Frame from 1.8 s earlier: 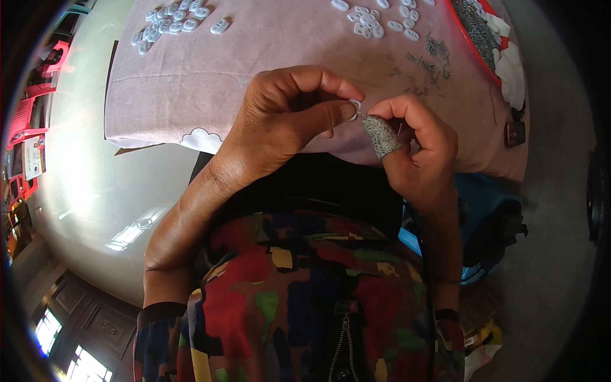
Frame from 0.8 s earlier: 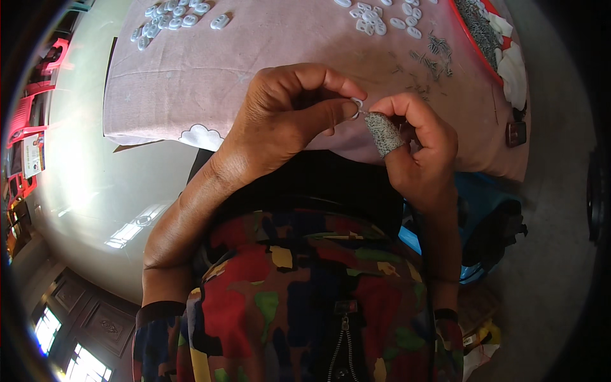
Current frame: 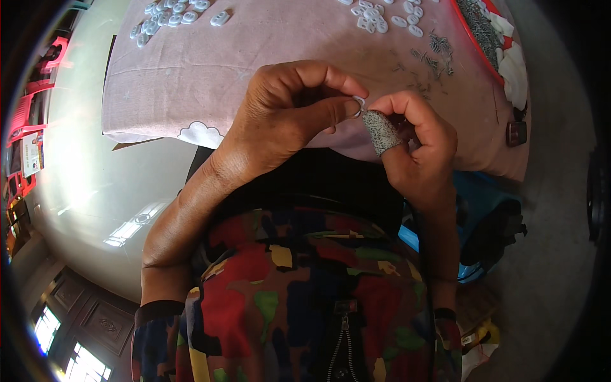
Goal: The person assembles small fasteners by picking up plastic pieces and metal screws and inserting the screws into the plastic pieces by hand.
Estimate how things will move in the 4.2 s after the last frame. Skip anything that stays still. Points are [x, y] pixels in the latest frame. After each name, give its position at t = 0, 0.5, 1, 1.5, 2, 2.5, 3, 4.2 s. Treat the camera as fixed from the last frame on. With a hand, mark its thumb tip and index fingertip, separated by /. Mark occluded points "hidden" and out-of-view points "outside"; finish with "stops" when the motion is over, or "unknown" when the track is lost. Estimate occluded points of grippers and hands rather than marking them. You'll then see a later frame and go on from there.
white plastic two-hole insert: [358, 105] [361, 105] [361, 106] [362, 107] [364, 110] [364, 111] [355, 113] [339, 86]
small metal spring: [364, 110] [368, 109] [367, 110] [368, 111] [370, 115] [370, 115] hidden [351, 87]
left hand: [353, 113]/[364, 98] [358, 111]/[367, 96] [358, 112]/[368, 98] [358, 113]/[368, 98] [365, 114]/[370, 103] [363, 117]/[371, 104] [351, 115]/[360, 105] [335, 83]/[342, 76]
right hand: [384, 128]/[378, 108] [386, 127]/[379, 107] [385, 128]/[378, 109] [384, 128]/[378, 109] [384, 128]/[380, 114] [384, 129]/[380, 111] [376, 129]/[370, 109] [396, 42]/[389, 21]

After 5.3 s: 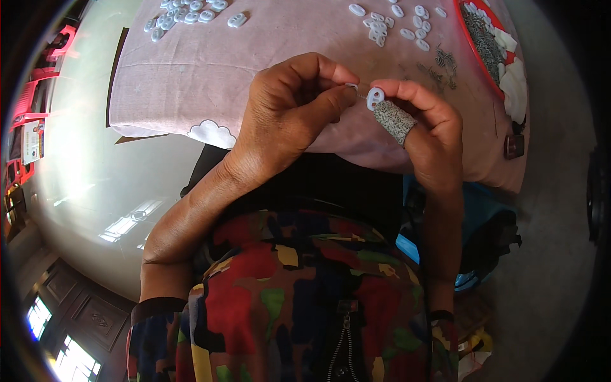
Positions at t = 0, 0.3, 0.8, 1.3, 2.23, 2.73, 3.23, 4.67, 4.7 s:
white plastic two-hole insert: [351, 90] [354, 91] [363, 96] [362, 98] hidden hidden hidden hidden hidden
white oval plastic shell: [375, 98] [372, 99] [373, 99] [371, 100] [364, 85] [366, 97] hidden hidden hidden
left hand: [352, 95]/[354, 83] [352, 96]/[357, 86] [354, 98]/[363, 86] [352, 96]/[358, 87] [353, 78]/[357, 81] [356, 90]/[361, 99] [357, 90]/[357, 102] outside outside
right hand: [387, 110]/[377, 87] [387, 112]/[374, 87] [392, 114]/[377, 85] [389, 111]/[375, 86] [366, 111]/[371, 72] [375, 111]/[367, 72] [375, 107]/[368, 81] [410, 84]/[401, 57] [418, 86]/[408, 59]

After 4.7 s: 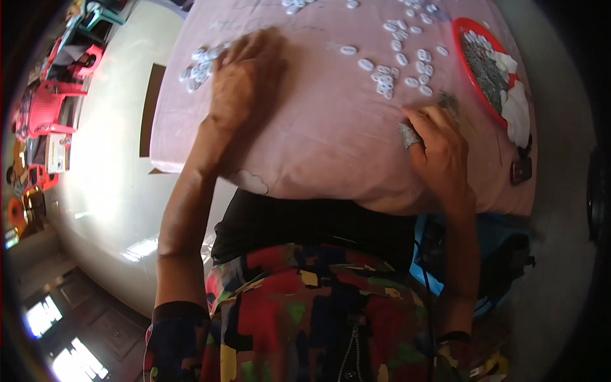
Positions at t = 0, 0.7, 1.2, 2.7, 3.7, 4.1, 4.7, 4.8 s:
left hand: [276, 59]/[275, 41] [369, 119]/[386, 99] [240, 116]/[245, 91] [382, 109]/[385, 101] [225, 203]/[228, 206] [217, 215]/[219, 219] [228, 189]/[231, 192] [226, 190]/[229, 192]
right hand: [421, 134]/[412, 110] [442, 161]/[441, 139] [447, 222]/[447, 215] [416, 133]/[413, 115] [422, 250]/[424, 246] [418, 265]/[418, 263] [416, 259]/[413, 255] [417, 258]/[413, 255]

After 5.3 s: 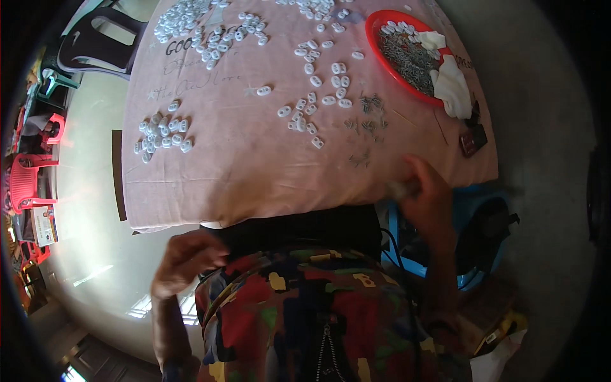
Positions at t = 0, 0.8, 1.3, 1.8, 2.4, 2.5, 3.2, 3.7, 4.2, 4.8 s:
white plastic two-hole insert: [311, 129] [311, 129] [307, 139] [302, 150] [291, 167] [293, 169] [295, 170] [295, 168] [297, 173] [290, 166]
left hand: [218, 249]/[224, 251] [313, 233]/[316, 221] [318, 144]/[317, 138] [301, 151]/[295, 149] [287, 167]/[294, 158] [287, 170]/[295, 159] [292, 174]/[299, 159] [289, 174]/[297, 160] [293, 177]/[298, 167] [287, 168]/[293, 157]
right hand: [407, 183]/[409, 167] [357, 141]/[339, 128] [355, 148]/[348, 137] [339, 152]/[329, 143] [326, 168]/[310, 160] [325, 168]/[308, 160] [323, 176]/[314, 164] [320, 176]/[311, 163] [314, 174]/[310, 166] [316, 169]/[309, 157]

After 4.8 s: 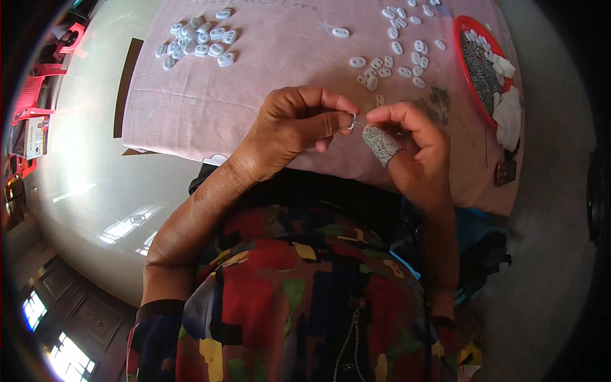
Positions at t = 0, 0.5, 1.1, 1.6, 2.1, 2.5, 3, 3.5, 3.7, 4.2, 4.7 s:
white plastic two-hole insert: [350, 121] [349, 122] [340, 107] [347, 113] [347, 116] [347, 117] [350, 117] [345, 118] hidden hidden hidden
white oval plastic shell: [372, 83] [372, 83] [374, 88] [376, 111] [368, 116] [364, 116] [359, 117] [352, 113] [352, 112] [358, 110] [355, 115]
small metal spring: [360, 123] [356, 122] [350, 106] [357, 112] [356, 116] [354, 117] hidden hidden hidden hidden hidden
left hand: [348, 122]/[356, 112] [345, 121]/[353, 112] [337, 107]/[343, 101] [342, 112]/[347, 105] [344, 118]/[348, 109] [343, 118]/[347, 111] [344, 119]/[351, 108] [343, 113]/[348, 108] [346, 107]/[348, 106] [349, 101]/[350, 107] [348, 104]/[351, 113]
right hand: [376, 135]/[375, 119] [376, 125]/[371, 111] [390, 98]/[383, 85] [384, 117]/[374, 105] [379, 123]/[370, 108] [376, 124]/[367, 107] [375, 125]/[363, 107] [371, 123]/[356, 104] [370, 121]/[357, 102] [362, 127]/[363, 96] [364, 128]/[364, 106]

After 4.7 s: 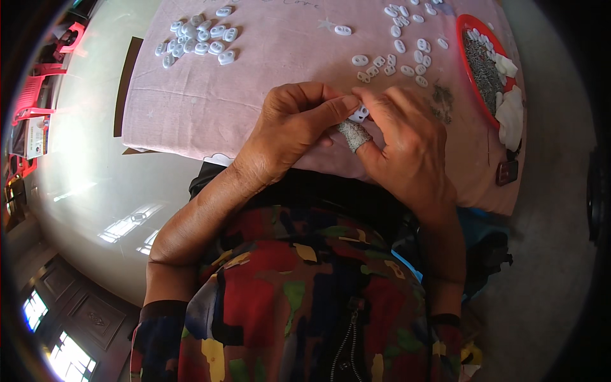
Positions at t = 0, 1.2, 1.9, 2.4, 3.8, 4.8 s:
white oval plastic shell: [359, 114] hidden hidden [239, 47] stops
white plastic two-hole insert: [364, 76] [364, 76] [364, 76] hidden [350, 99] [361, 111]
left hand: [352, 102]/[354, 112] [350, 118]/[349, 124] [237, 35]/[233, 23] [357, 99]/[363, 87] [348, 94]/[351, 91] [357, 110]/[362, 101]
right hand: [367, 126]/[368, 105] [368, 130]/[371, 125] [407, 114]/[394, 93] [433, 124]/[424, 101] [421, 120]/[413, 105] [389, 134]/[387, 114]

